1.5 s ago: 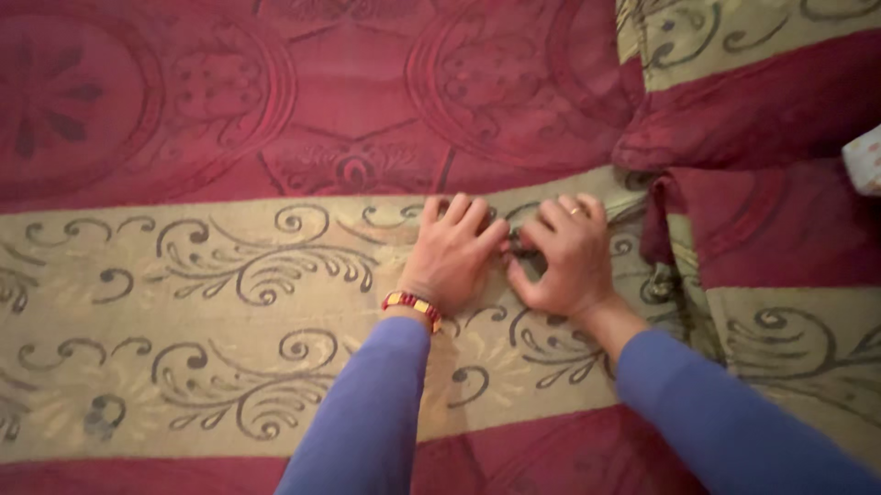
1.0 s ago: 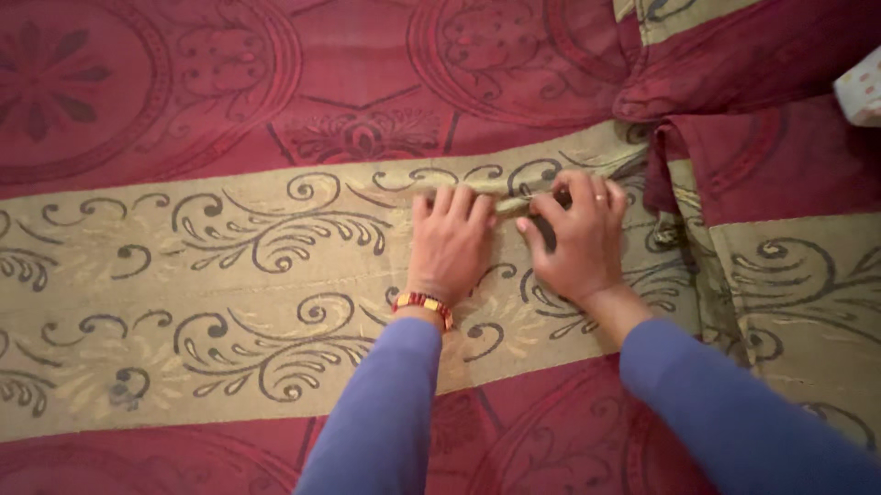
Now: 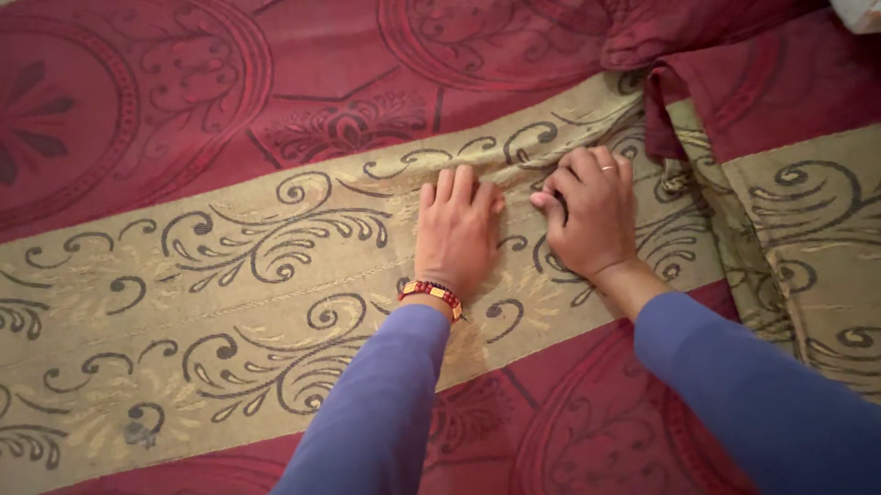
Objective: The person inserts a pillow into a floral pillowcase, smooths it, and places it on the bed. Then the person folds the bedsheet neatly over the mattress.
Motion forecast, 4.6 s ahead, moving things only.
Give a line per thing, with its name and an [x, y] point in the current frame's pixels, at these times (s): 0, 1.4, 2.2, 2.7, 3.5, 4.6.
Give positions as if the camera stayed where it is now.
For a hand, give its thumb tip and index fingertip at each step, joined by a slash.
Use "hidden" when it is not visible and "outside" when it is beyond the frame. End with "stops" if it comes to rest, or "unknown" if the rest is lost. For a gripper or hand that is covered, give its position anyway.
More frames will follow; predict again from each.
maroon and beige patterned bedsheet: [355, 245] [375, 277] [382, 279] [377, 280] [363, 270] [341, 239]
left hand: [498, 208]/[493, 194] [532, 268]/[524, 261] [531, 272]/[526, 266] [518, 273]/[519, 259] [539, 295]/[525, 270] [516, 265]/[507, 254]
right hand: [532, 195]/[549, 193] [576, 249]/[580, 246] [586, 251]/[588, 254] [576, 240]/[579, 244] [560, 264]/[573, 261] [581, 258]/[587, 252]

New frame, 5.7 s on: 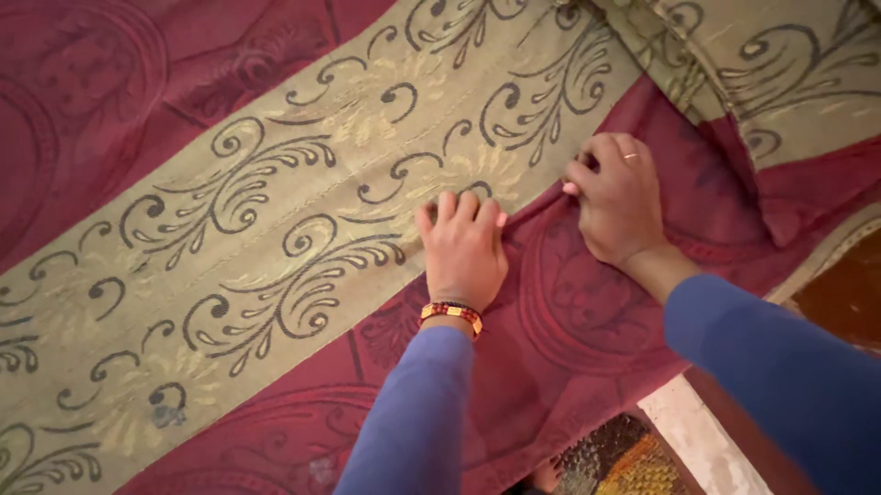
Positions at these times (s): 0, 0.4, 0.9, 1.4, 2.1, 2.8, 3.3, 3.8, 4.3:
maroon and beige patterned bedsheet: [319, 190] [314, 200] [328, 205] [322, 221] [335, 192] [331, 176] [348, 173] [342, 175] [355, 179]
left hand: [502, 215]/[495, 213] [506, 224]/[485, 219] [526, 256]/[511, 243] [520, 249]/[514, 246] [554, 281]/[547, 221] [557, 259]/[544, 193] [627, 312]/[612, 276] [637, 296]/[618, 284] [634, 294]/[655, 226]
right hand: [565, 186]/[572, 182] [564, 184]/[571, 182] [560, 258]/[571, 226] [581, 245]/[586, 242] [567, 242]/[580, 239] [602, 249]/[648, 228] [717, 270]/[714, 292] [711, 267]/[705, 285] [698, 269]/[697, 280]

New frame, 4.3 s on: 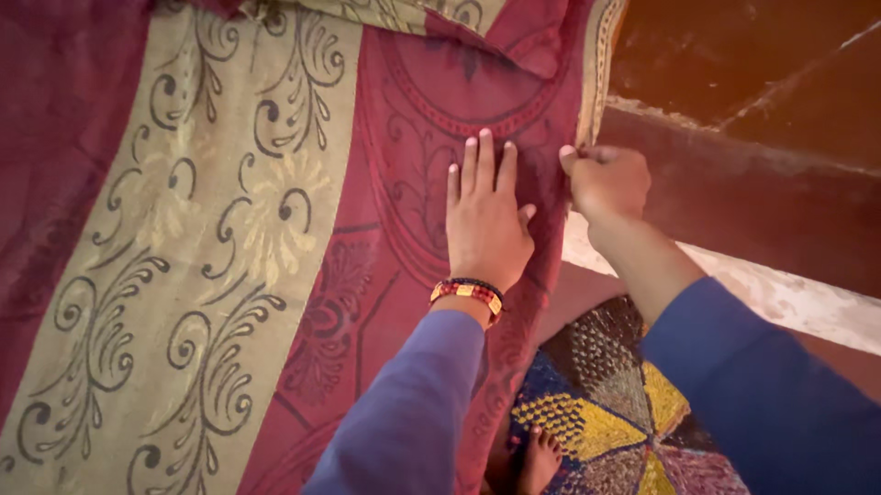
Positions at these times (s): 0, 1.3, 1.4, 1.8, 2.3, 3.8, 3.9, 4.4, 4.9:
maroon and beige patterned bedsheet: [227, 272] [225, 238] [226, 239] [233, 246] [231, 262] [261, 231] [256, 235] [251, 222] [260, 210]
left hand: [530, 207]/[506, 141] [547, 164]/[566, 135] [556, 158]/[564, 132] [543, 188]/[554, 110] [550, 241]/[531, 120] [523, 118]/[525, 58] [530, 116]/[531, 57] [537, 134]/[571, 73] [549, 128]/[576, 67]
right hand: [568, 151]/[575, 160] [584, 157]/[553, 160] [592, 136]/[557, 151] [557, 118]/[523, 132] [556, 140]/[559, 160] [615, 79]/[673, 55] [625, 88]/[670, 71] [645, 82]/[643, 97] [593, 87]/[654, 53]

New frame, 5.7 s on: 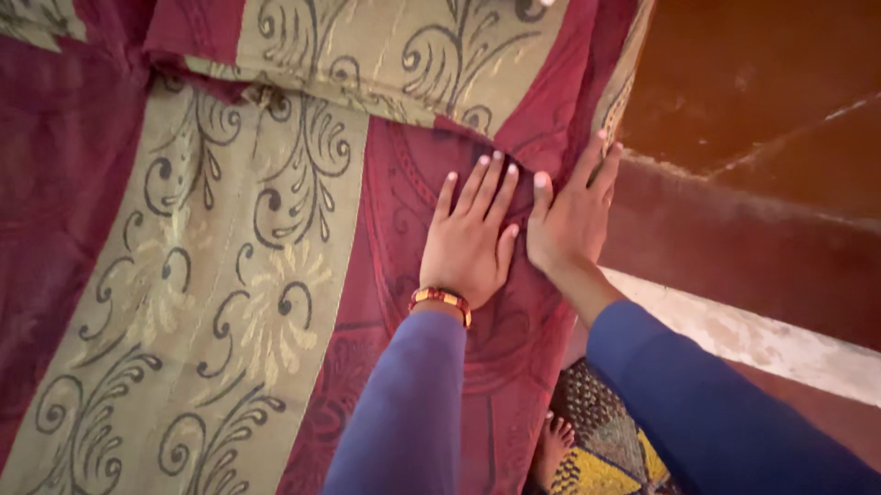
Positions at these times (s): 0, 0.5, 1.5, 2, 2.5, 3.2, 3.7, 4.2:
maroon and beige patterned bedsheet: [234, 341] [252, 345] [245, 363] [246, 373] [251, 377] [255, 362] [217, 365] [217, 365]
left hand: [514, 228]/[511, 166] [532, 220]/[524, 165] [574, 203]/[561, 174] [553, 210]/[556, 159] [569, 193]/[563, 173] [575, 188]/[554, 136] [373, 271]/[344, 228] [306, 327]/[260, 288]
right hand: [539, 168]/[605, 128] [548, 175]/[618, 133] [632, 97]/[641, 112] [568, 145]/[599, 90] [582, 169]/[628, 126] [577, 163]/[565, 201] [430, 275]/[424, 232] [326, 335]/[330, 266]

